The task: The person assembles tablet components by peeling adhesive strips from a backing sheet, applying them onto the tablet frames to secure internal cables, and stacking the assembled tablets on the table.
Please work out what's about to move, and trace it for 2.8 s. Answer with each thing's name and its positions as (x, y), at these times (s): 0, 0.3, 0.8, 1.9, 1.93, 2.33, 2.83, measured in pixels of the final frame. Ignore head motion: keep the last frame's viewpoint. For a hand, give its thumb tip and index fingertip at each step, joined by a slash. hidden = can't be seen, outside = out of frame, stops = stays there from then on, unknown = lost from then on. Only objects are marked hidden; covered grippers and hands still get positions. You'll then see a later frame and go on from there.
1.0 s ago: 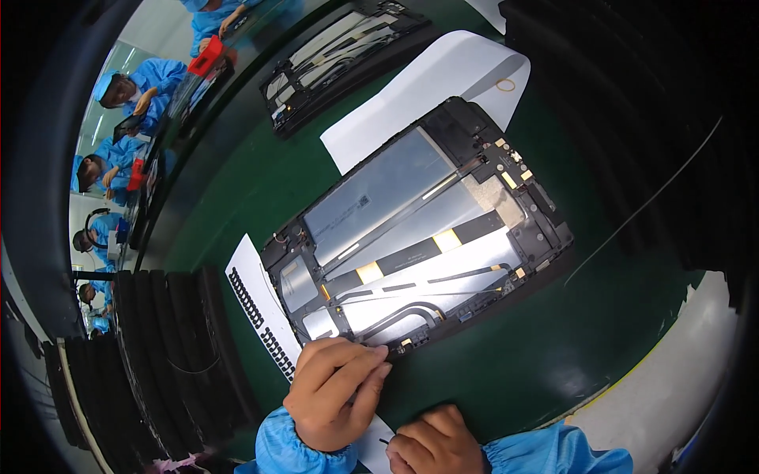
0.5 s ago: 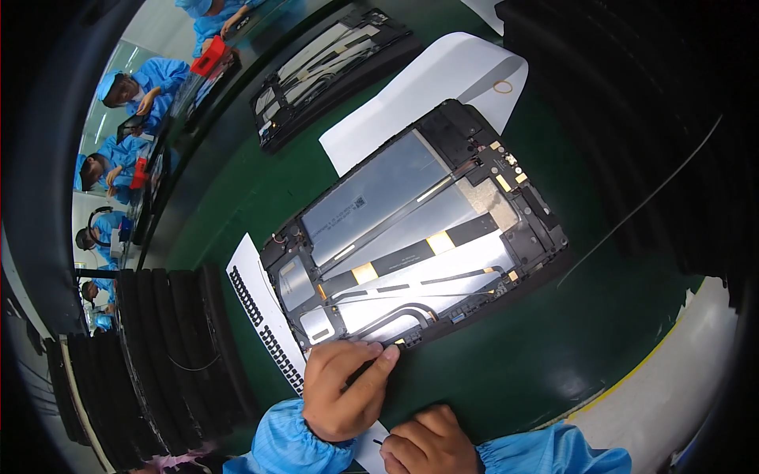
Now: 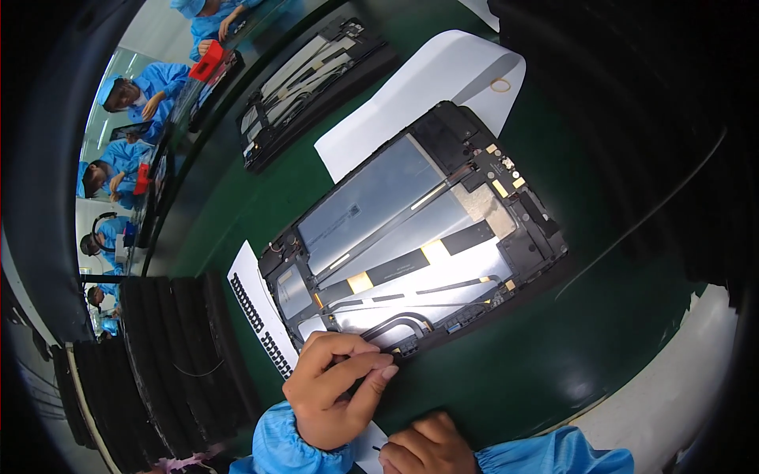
thin grey antenna cable: (605, 254) (617, 258) (639, 239) (685, 231) (677, 238) (666, 257) (644, 215)
left hand: (385, 367)/(381, 357) (393, 367)/(387, 357) (400, 382)/(393, 369) (491, 364)/(509, 338) (492, 367)/(508, 337) (486, 369)/(496, 347) (466, 439)/(487, 410)
right hand: (386, 463)/(392, 454) (393, 468)/(399, 459) (525, 385)/(534, 366) (560, 305)/(558, 290) (563, 306)/(560, 290) (535, 314)/(534, 300) (546, 299)/(550, 278)

